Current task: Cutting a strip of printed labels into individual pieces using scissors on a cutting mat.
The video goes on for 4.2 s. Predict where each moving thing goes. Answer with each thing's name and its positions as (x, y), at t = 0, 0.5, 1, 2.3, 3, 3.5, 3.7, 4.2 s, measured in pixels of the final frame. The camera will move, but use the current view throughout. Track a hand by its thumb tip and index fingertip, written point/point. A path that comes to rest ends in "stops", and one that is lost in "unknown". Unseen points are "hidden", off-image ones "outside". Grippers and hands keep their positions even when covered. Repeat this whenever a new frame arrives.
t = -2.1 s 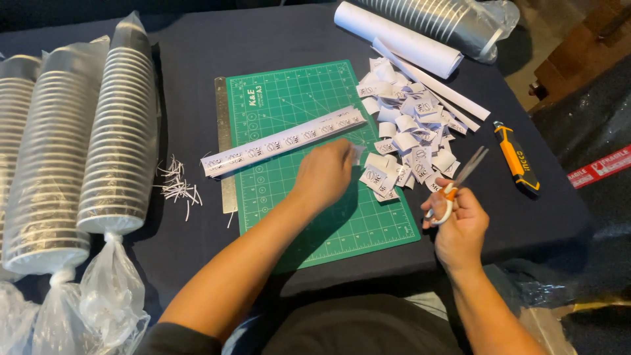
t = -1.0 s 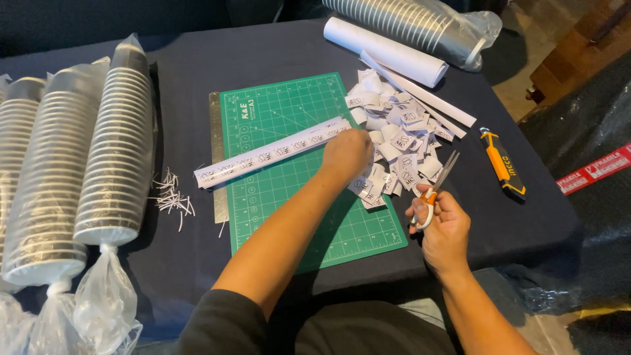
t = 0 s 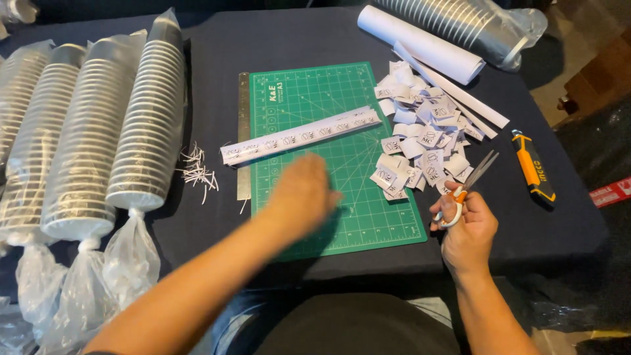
orange and white scissors: (461, 192) (462, 193) (455, 192) (444, 189) (409, 200) (372, 197) stops
printed label strip: hidden hidden (300, 135) (303, 182) (301, 175) (295, 169) (296, 170) (301, 168)
bunch of cut labels: (393, 176) (417, 164) (409, 164) stops
left hand: (340, 188)/(322, 163) (438, 186)/(395, 145) (328, 137)/(320, 128) (345, 178)/(337, 177) (356, 160)/(350, 160) (348, 160)/(347, 163) stops
right hand: (446, 196)/(447, 185) (445, 197)/(448, 187) (438, 199)/(442, 187) (427, 197)/(434, 179) (395, 221)/(399, 195) (364, 216)/(361, 195) (361, 215)/(360, 194) (362, 216)/(357, 200)

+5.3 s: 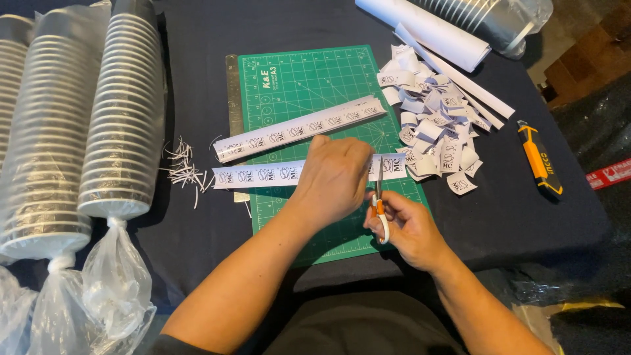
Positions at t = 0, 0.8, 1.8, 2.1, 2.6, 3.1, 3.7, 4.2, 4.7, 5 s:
orange and white scissors: (380, 201) (376, 201) (411, 175) (429, 164) (387, 205) (382, 201) (379, 200) (378, 200) (377, 202) (408, 181)
printed label strip: (310, 173) (308, 173) (303, 176) (319, 168) (322, 166) (325, 169) (325, 169) (325, 168) (312, 170) (314, 171)
left hand: (365, 159)/(363, 169) (363, 159)/(361, 169) (374, 168)/(378, 169) (365, 165)/(360, 166) (363, 154)/(356, 163) (366, 161)/(361, 167) (367, 158)/(361, 169) (368, 158)/(360, 170) (369, 156)/(361, 170) (371, 162)/(366, 171)
right hand: (369, 222)/(364, 201) (366, 221)/(363, 198) (391, 185)/(395, 169) (401, 173)/(413, 156) (373, 221)/(371, 201) (367, 217)/(363, 205) (365, 217)/(363, 200) (364, 218)/(365, 200) (366, 218)/(366, 203) (386, 192)/(389, 176)

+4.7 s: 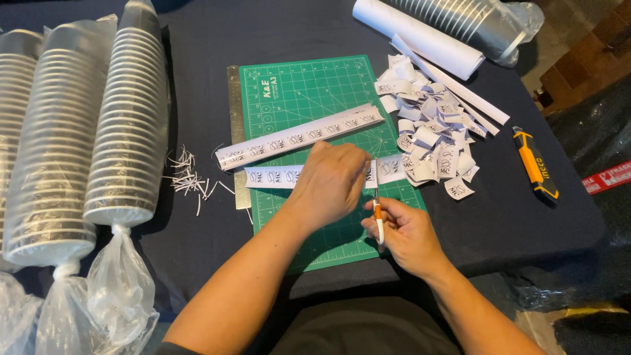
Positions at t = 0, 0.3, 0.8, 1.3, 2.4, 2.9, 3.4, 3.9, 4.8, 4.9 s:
orange and white scissors: (377, 207) (406, 186) (419, 178) (382, 209) (380, 206) (380, 207) (414, 180) (395, 210) (376, 206) (376, 207)
printed label strip: (312, 177) (314, 177) (329, 169) (340, 174) (341, 174) (336, 174) (336, 179) (338, 170) (343, 176) (343, 176)
left hand: (367, 163)/(360, 176) (369, 168)/(365, 177) (362, 164)/(355, 169) (368, 169)/(361, 176) (367, 167)/(366, 173) (366, 168)/(364, 173) (376, 178)/(372, 183) (362, 161)/(356, 171) (365, 168)/(360, 176) (366, 168)/(360, 176)
right hand: (365, 224)/(366, 208) (385, 197)/(388, 182) (401, 189)/(401, 178) (367, 224)/(366, 205) (367, 224)/(367, 207) (368, 222)/(368, 208) (390, 191)/(397, 176) (382, 225)/(376, 209) (363, 223)/(361, 207) (363, 223)/(361, 207)

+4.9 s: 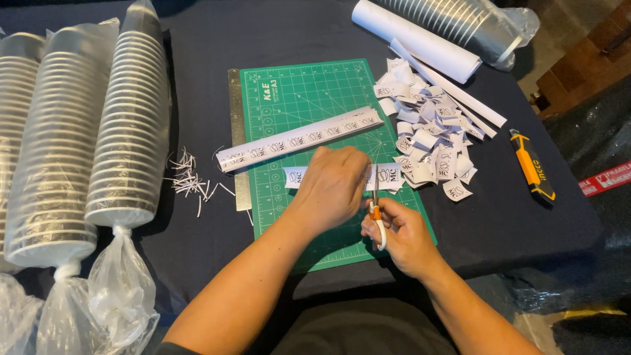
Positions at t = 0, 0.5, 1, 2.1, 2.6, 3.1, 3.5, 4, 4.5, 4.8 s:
orange and white scissors: (376, 208) (374, 207) (374, 207) (395, 207) (375, 206) (376, 206) (376, 206) (374, 207) (374, 206) (404, 184)
right hand: (363, 224)/(360, 208) (361, 222)/(360, 207) (360, 223)/(362, 209) (380, 223)/(377, 203) (364, 222)/(362, 203) (365, 222)/(362, 206) (364, 222)/(364, 207) (360, 223)/(362, 210) (362, 223)/(364, 210) (383, 193)/(387, 179)

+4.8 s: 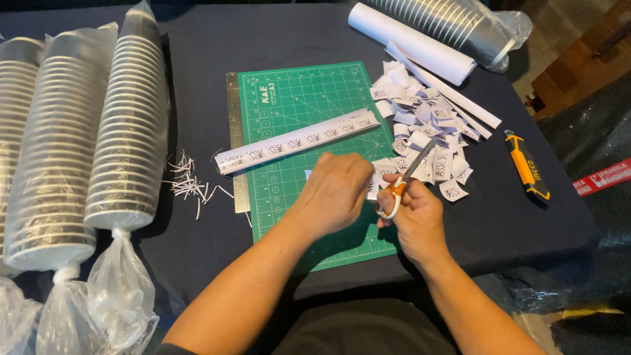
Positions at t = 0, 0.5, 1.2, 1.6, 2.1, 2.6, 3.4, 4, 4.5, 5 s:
orange and white scissors: (401, 184) (406, 197) (376, 208) (376, 205) (375, 206) (373, 207) (372, 206) (409, 179) (404, 192) (378, 200)
printed label strip: (343, 183) (357, 171) (358, 171) (363, 174) (363, 174) (362, 175) (360, 174) (363, 183) (366, 156) (376, 167)
left hand: (367, 180)/(363, 186) (359, 165)/(352, 172) (361, 166)/(352, 170) (363, 170)/(358, 173) (363, 170)/(359, 173) (362, 170)/(358, 173) (363, 171)/(358, 172) (372, 182)/(379, 169) (354, 157)/(359, 145) (368, 168)/(372, 154)
right hand: (380, 194)/(384, 180) (393, 209)/(389, 197) (365, 224)/(362, 209) (365, 221)/(362, 207) (364, 223)/(360, 209) (363, 222)/(361, 207) (360, 222)/(361, 211) (384, 189)/(392, 174) (390, 201)/(385, 187) (365, 215)/(362, 201)

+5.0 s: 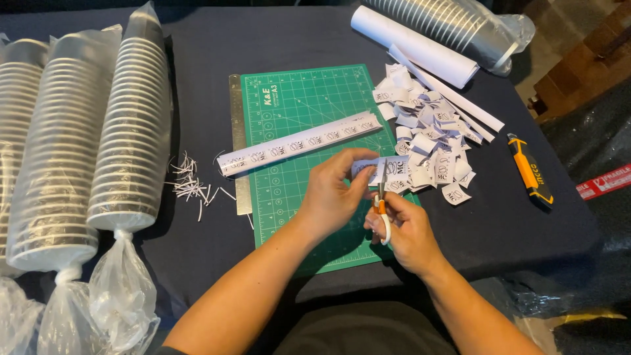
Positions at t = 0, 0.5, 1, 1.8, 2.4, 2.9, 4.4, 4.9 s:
orange and white scissors: (382, 202) (382, 202) (380, 202) (380, 203) (416, 176) (495, 164) (449, 196) (437, 180)
printed label strip: (380, 169) (379, 170) (379, 170) (366, 171) (388, 175) hidden hidden hidden
printed label strip: hidden hidden hidden hidden hidden (301, 143) (337, 175) (326, 187)
left hand: (372, 170)/(376, 156) (372, 172)/(377, 157) (369, 170)/(373, 155) (369, 171)/(373, 157) (380, 187)/(385, 165) (324, 143)/(315, 143) (352, 189)/(347, 161) (350, 198)/(340, 180)
right hand: (368, 217)/(365, 203) (368, 217)/(366, 202) (366, 216)/(367, 200) (366, 217)/(370, 203) (388, 186)/(400, 169) (468, 166)/(478, 161) (436, 201)/(430, 188) (408, 189)/(420, 173)

